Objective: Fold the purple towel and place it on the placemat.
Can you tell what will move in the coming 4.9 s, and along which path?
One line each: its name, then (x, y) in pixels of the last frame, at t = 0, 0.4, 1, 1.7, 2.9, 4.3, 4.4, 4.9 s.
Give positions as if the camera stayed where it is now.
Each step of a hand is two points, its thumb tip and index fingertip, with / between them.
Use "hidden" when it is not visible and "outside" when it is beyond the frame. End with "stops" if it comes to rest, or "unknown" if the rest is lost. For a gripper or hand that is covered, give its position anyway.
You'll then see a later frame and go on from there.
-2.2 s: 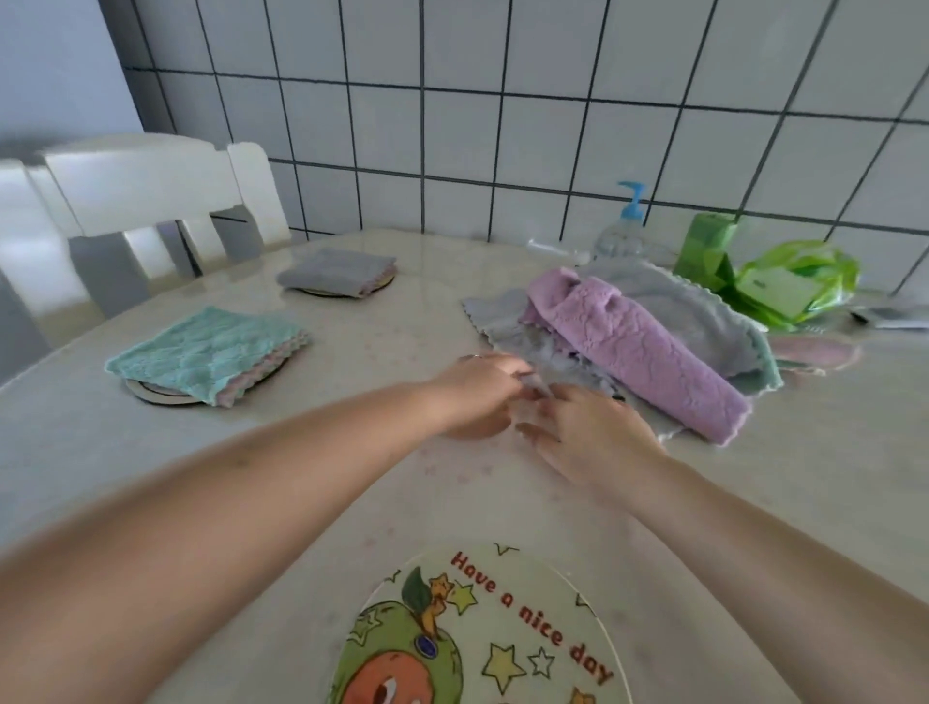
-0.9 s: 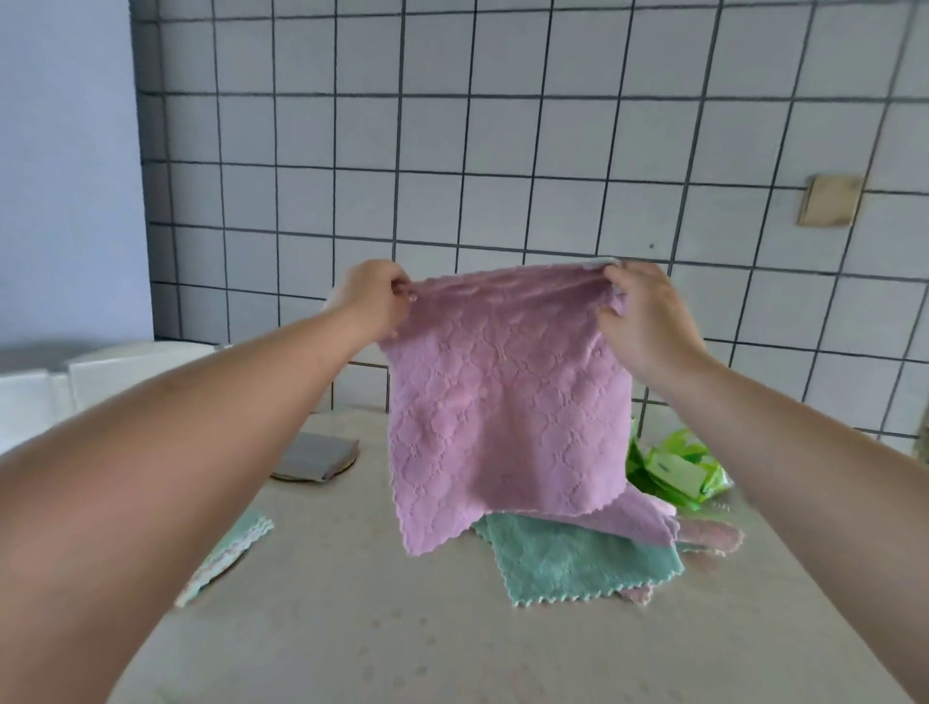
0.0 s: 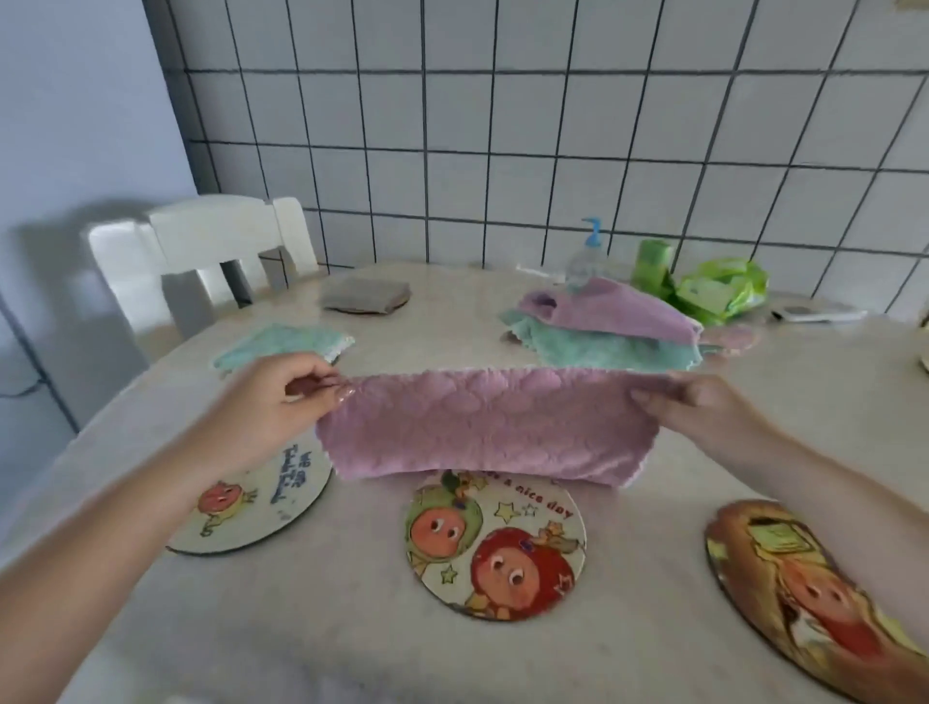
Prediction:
purple towel with grey back: (491, 424) (500, 526) (504, 506) (506, 497) (494, 490) (491, 475) (498, 466) (525, 465)
left hand: (345, 395)/(351, 402) (365, 522)/(350, 529) (380, 443)/(376, 441) (390, 436)/(377, 436) (485, 508)/(475, 439) (473, 532)/(485, 533) (448, 507)/(463, 503) (452, 451)/(465, 395)
right hand: (615, 398)/(615, 401) (689, 544)/(644, 538) (604, 440)/(626, 460) (605, 441)/(622, 453) (512, 496)/(517, 440) (493, 413)/(499, 410) (505, 395)/(509, 384) (552, 391)/(516, 349)

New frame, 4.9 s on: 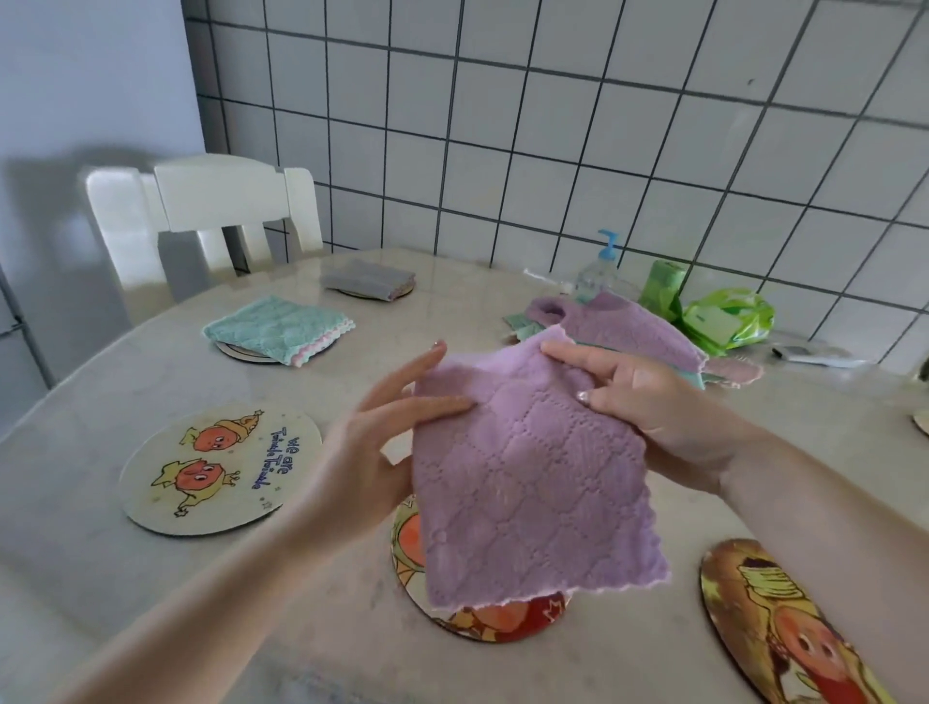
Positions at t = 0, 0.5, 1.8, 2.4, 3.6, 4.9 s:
purple towel with grey back: (530, 479) (500, 553) (507, 471) (507, 463) (497, 463) (291, 457)
left hand: (453, 455)/(476, 399) (407, 555)/(471, 509) (469, 449)/(472, 417) (464, 448)/(466, 427) (457, 447)/(453, 406) (198, 408)/(233, 390)
right hand: (565, 405)/(533, 356) (573, 530)/(560, 467) (560, 428)/(561, 454) (557, 425)/(566, 443) (546, 452)/(557, 422) (273, 460)/(273, 436)

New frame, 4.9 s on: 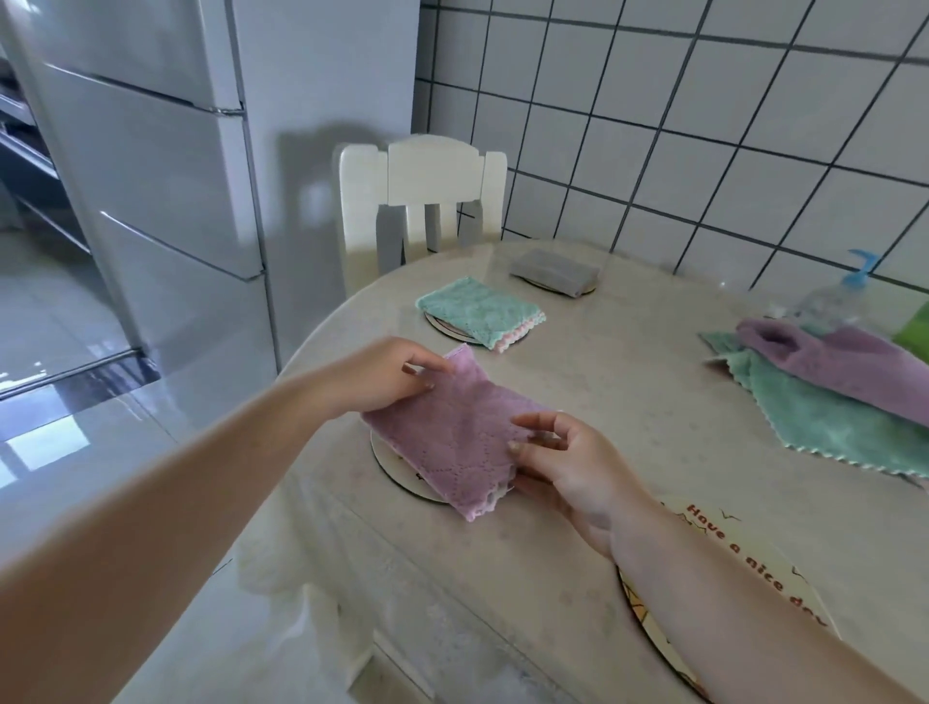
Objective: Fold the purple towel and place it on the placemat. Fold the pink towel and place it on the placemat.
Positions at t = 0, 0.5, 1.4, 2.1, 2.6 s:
purple towel with grey back: (457, 431) (459, 453) (402, 422) (402, 422) hidden
pink towel with green back: (827, 421) (827, 421) (827, 421) (816, 431) (817, 353)
left hand: (431, 379)/(458, 367) (483, 384)/(486, 366) (624, 412)/(628, 408) (798, 449)/(808, 428) (832, 305)/(858, 312)
right hand: (502, 447)/(506, 424) (478, 453)/(498, 397) (654, 450)/(637, 445) (863, 491)/(830, 472) (926, 408)/(899, 398)

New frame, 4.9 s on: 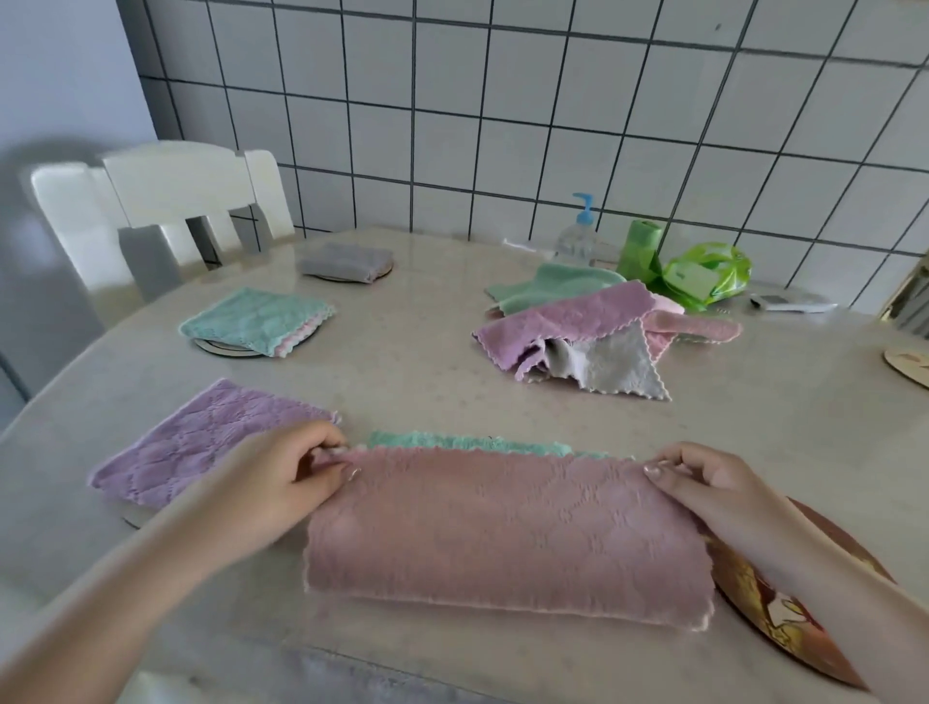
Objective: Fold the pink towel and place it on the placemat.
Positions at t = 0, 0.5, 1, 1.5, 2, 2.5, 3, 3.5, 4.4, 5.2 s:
pink towel with green back: (508, 533) (507, 506) (508, 509) (501, 504) (519, 513) (511, 512) (516, 503) (556, 554) (542, 588) (518, 488)
left hand: (350, 470)/(342, 473) (384, 437)/(376, 424) (442, 428)/(444, 384) (478, 502)/(459, 426) (494, 552)/(498, 505) (511, 578)/(524, 584) (483, 557)/(504, 560) (450, 502)/(461, 519) (476, 631)/(510, 593) (467, 466)/(451, 371)
right hand: (641, 468)/(636, 486) (616, 448)/(621, 461) (584, 437)/(580, 403) (516, 510)/(534, 441) (545, 450)/(535, 422) (501, 447)/(506, 441) (515, 423)/(525, 423) (606, 519)/(570, 456) (628, 667)/(627, 640) (561, 455)/(559, 418)

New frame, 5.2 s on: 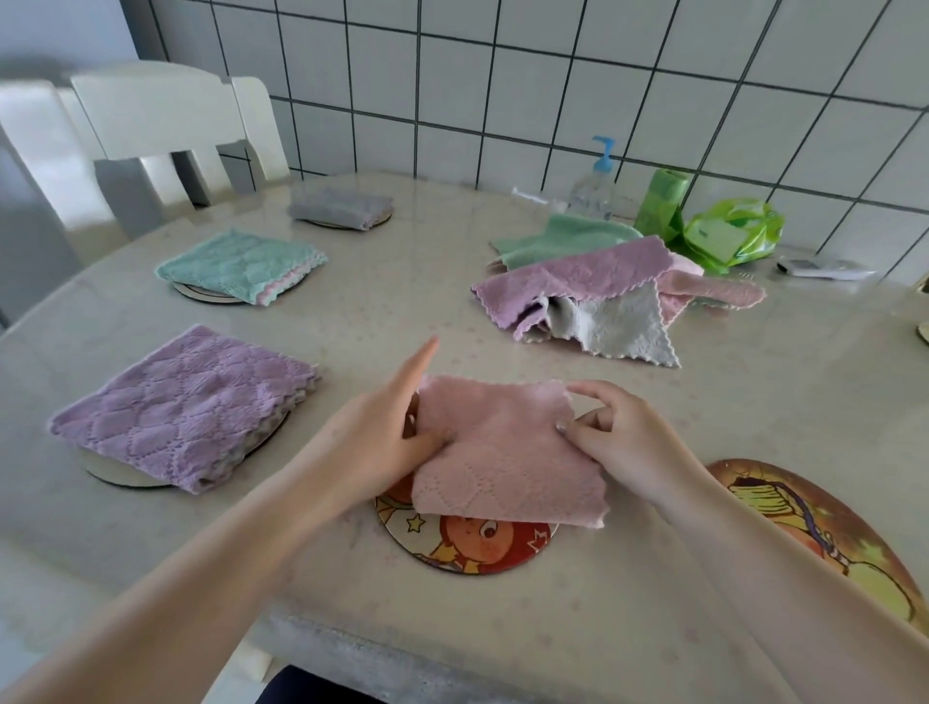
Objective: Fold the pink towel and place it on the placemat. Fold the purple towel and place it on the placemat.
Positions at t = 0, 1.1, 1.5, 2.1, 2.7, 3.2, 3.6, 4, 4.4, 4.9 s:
pink towel with green back: (508, 453) (487, 455) (492, 454) (501, 433) (475, 482) (476, 451) stops
purple towel with grey back: (578, 295) (578, 295) (578, 295) (578, 295) (578, 295) (578, 295) (597, 263) (609, 164) (591, 168) (519, 166)
left hand: (452, 428)/(439, 325) (488, 438)/(476, 385) (464, 463)/(439, 383) (435, 390)/(464, 345) (420, 397)/(446, 345) (542, 351)/(556, 329) (566, 280)/(577, 281) (520, 72)/(538, 60) outside outside
right hand: (555, 421)/(556, 381) (482, 442)/(493, 390) (529, 467)/(564, 388) (551, 430)/(542, 382) (546, 482)/(541, 424) (577, 376)/(578, 345) (603, 301)/(583, 267) (709, 112)/(677, 71) outside (708, 69)/(705, 91)

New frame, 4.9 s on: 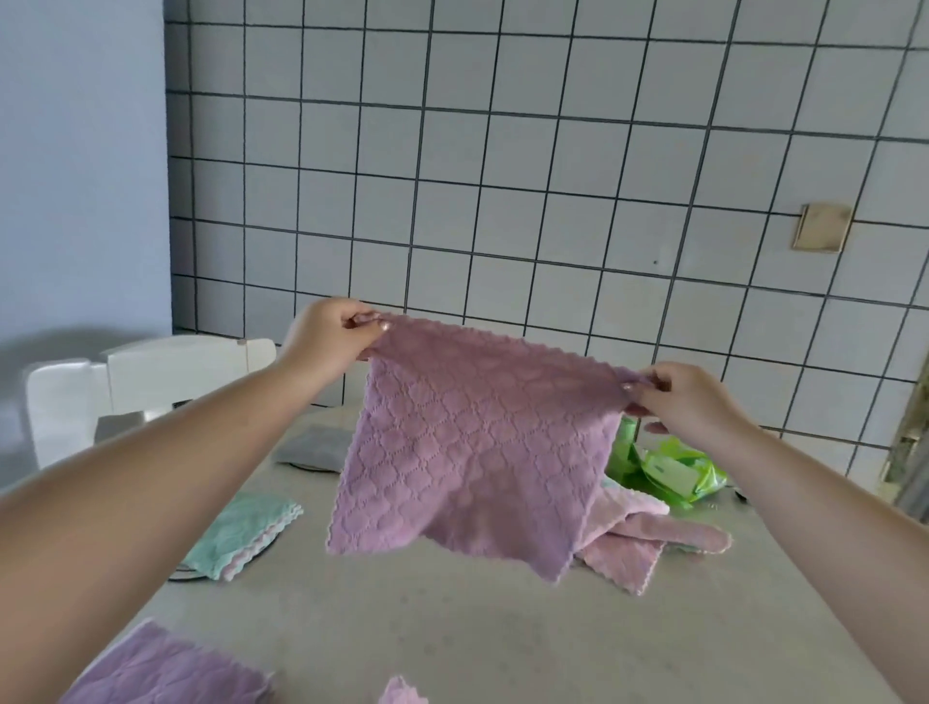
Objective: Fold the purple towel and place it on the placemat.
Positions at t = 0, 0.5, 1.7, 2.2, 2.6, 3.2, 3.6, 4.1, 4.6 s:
purple towel with grey back: (486, 443) (509, 549) (502, 609) (519, 615) (524, 617) (499, 612) (500, 613) (496, 608) (582, 637)
left hand: (382, 325)/(390, 321) (374, 503)/(377, 516) (398, 545)/(389, 546) (503, 606)/(507, 556) (508, 625)/(509, 568) (464, 598)/(456, 548) (443, 590)/(437, 559) (480, 637)/(500, 638) (478, 580)/(503, 582)
right hand: (624, 385)/(626, 399) (645, 531)/(644, 556) (596, 578)/(602, 588) (566, 585)/(572, 574) (597, 574)/(584, 547) (535, 602)/(552, 564) (559, 607)/(577, 569) (492, 568)/(495, 568) (570, 550)/(559, 533)

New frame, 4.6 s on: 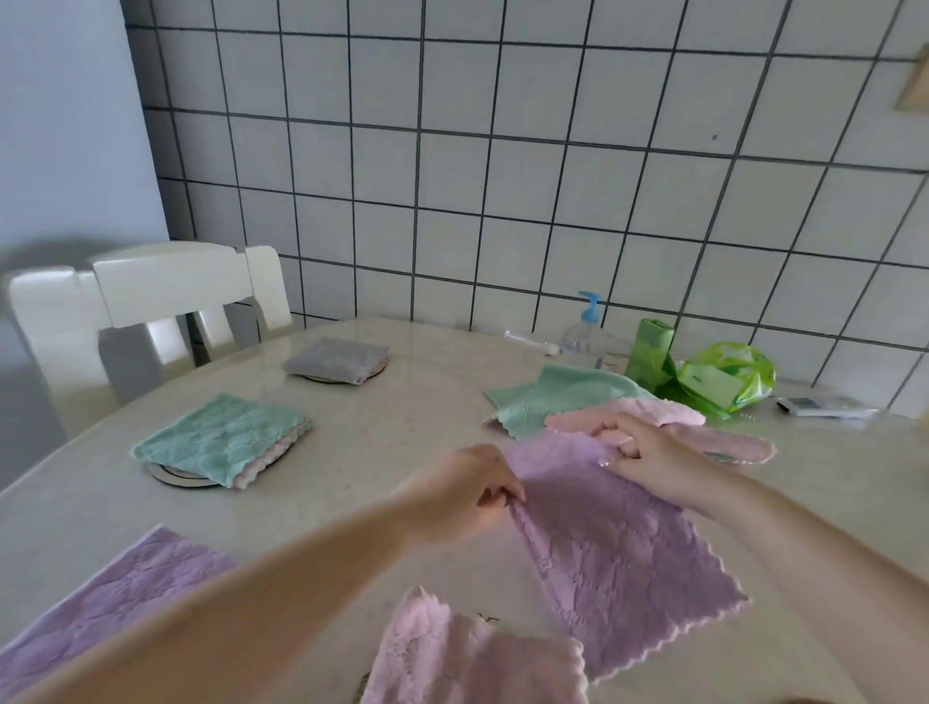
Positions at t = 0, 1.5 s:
purple towel with grey back: (610, 544) outside
left hand: (500, 490)/(526, 492) outside
right hand: (601, 461)/(588, 443) outside

